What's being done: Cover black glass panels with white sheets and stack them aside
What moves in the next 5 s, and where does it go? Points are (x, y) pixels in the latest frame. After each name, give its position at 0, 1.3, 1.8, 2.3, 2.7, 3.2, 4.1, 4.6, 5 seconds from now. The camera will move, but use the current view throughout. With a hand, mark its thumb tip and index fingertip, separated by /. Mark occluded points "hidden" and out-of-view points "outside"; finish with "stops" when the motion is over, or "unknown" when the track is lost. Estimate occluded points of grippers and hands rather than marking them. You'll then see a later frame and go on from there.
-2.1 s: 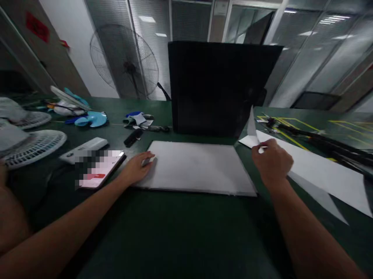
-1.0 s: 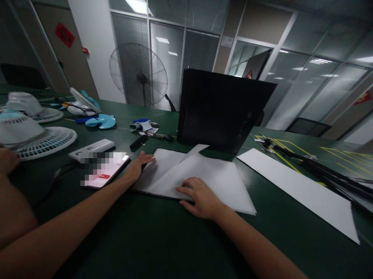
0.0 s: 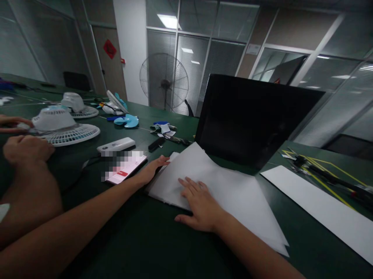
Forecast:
translucent white sheet: (216, 192) (210, 186) (211, 193) (212, 188) (215, 191) (215, 191) hidden hidden hidden
opaque white sheet: (323, 211) (323, 211) (323, 211) (323, 211) (323, 211) (335, 208) (223, 191) stops
left hand: (166, 158)/(172, 161) (170, 173)/(171, 159) (170, 173)/(174, 165) (170, 172)/(174, 164) (170, 172)/(176, 166) (170, 173)/(175, 167) (176, 178)/(175, 163) (173, 172)/(175, 165) (173, 172)/(176, 168)

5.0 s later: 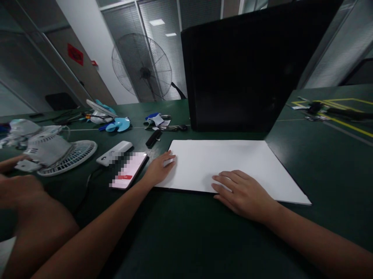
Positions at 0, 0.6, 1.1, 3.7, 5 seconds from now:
black glass panel: hidden (209, 185) (214, 176) (354, 160) hidden
opaque white sheet: (227, 166) (223, 162) (231, 156) (336, 142) hidden
left hand: (174, 162)/(176, 157) (162, 161)/(173, 156) (173, 168)/(178, 154) (173, 161)/(173, 149) (174, 163)/(173, 150)
right hand: (219, 196)/(213, 186) (232, 197)/(223, 193) (247, 186)/(238, 182) outside unknown

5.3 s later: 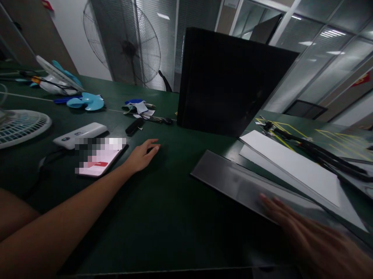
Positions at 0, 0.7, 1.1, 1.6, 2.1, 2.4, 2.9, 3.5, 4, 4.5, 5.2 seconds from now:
black glass panel: (262, 194) (202, 167) (193, 164) (193, 164) (193, 164) (193, 164) hidden hidden hidden hidden hidden
opaque white sheet: (294, 163) (294, 163) (294, 163) (294, 163) (294, 163) (294, 163) (294, 163) (294, 163) (302, 160) (296, 133) (203, 160)
translucent grey-white sheet: (286, 177) (286, 177) (286, 177) (264, 170) (214, 167) (206, 167) (197, 167) stops
left hand: (158, 148)/(159, 141) (162, 162)/(165, 151) (159, 157)/(159, 153) (158, 151)/(159, 148) (159, 158)/(161, 147) (162, 157)/(161, 146) (150, 157)/(161, 147) (161, 156)/(162, 149) (161, 156)/(162, 148) (160, 156)/(162, 149) (160, 154)/(156, 143)
right hand: (285, 241)/(255, 216) (234, 151)/(235, 145) (246, 156)/(249, 154) (223, 154)/(224, 158) (216, 156)/(217, 147) (235, 156)/(242, 161) (246, 150)/(248, 149) (262, 155)/(269, 156) (274, 156)/(274, 158) (270, 151)/(262, 140) (188, 184)/(184, 177)

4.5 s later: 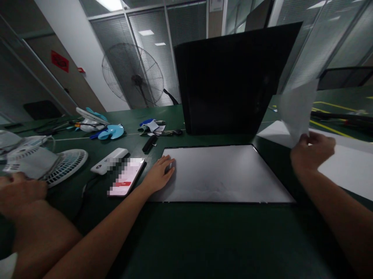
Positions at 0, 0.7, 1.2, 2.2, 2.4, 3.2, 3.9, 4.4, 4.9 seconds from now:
translucent white sheet: hidden (304, 142) (304, 142) (348, 164) (340, 168) (210, 172) (215, 172) stops
opaque white sheet: (306, 116) (215, 166) (217, 172) (214, 173) (214, 173) hidden hidden hidden hidden
translucent white sheet: hidden hidden hidden hidden hidden (322, 144) (322, 144) (358, 161) (290, 164)
right hand: (296, 140)/(283, 129) (204, 193)/(199, 186) (204, 203)/(193, 193) (295, 144)/(298, 146) (263, 144)/(268, 146) (226, 156)/(228, 149) (271, 148)/(274, 148) (289, 149)/(295, 150) unknown

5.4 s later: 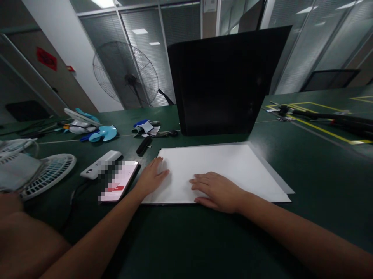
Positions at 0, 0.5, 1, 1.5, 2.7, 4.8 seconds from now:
translucent white sheet: (213, 170) (209, 175) (208, 175) (209, 175) (216, 156) hidden
left hand: (167, 169)/(163, 159) (162, 170)/(166, 161) (167, 171)/(167, 162) (164, 170)/(168, 161) (162, 172)/(166, 160) (166, 173)/(175, 164)
right hand: (197, 201)/(192, 189) (245, 156)/(255, 160) (236, 157)/(249, 151) (195, 212)/(185, 183) (222, 181)/(212, 177) unknown

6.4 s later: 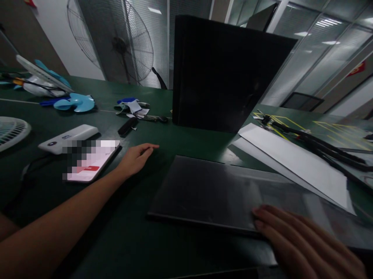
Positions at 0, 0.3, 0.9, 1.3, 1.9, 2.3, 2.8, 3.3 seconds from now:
black glass panel: (239, 198) (198, 183) (190, 164) (193, 162) stops
translucent grey-white sheet: (286, 174) (286, 174) (286, 174) (286, 174) (314, 174) (249, 167) (223, 159) (204, 166)
right hand: (279, 246)/(254, 227) (196, 231)/(193, 203) (230, 148)/(228, 144) unknown

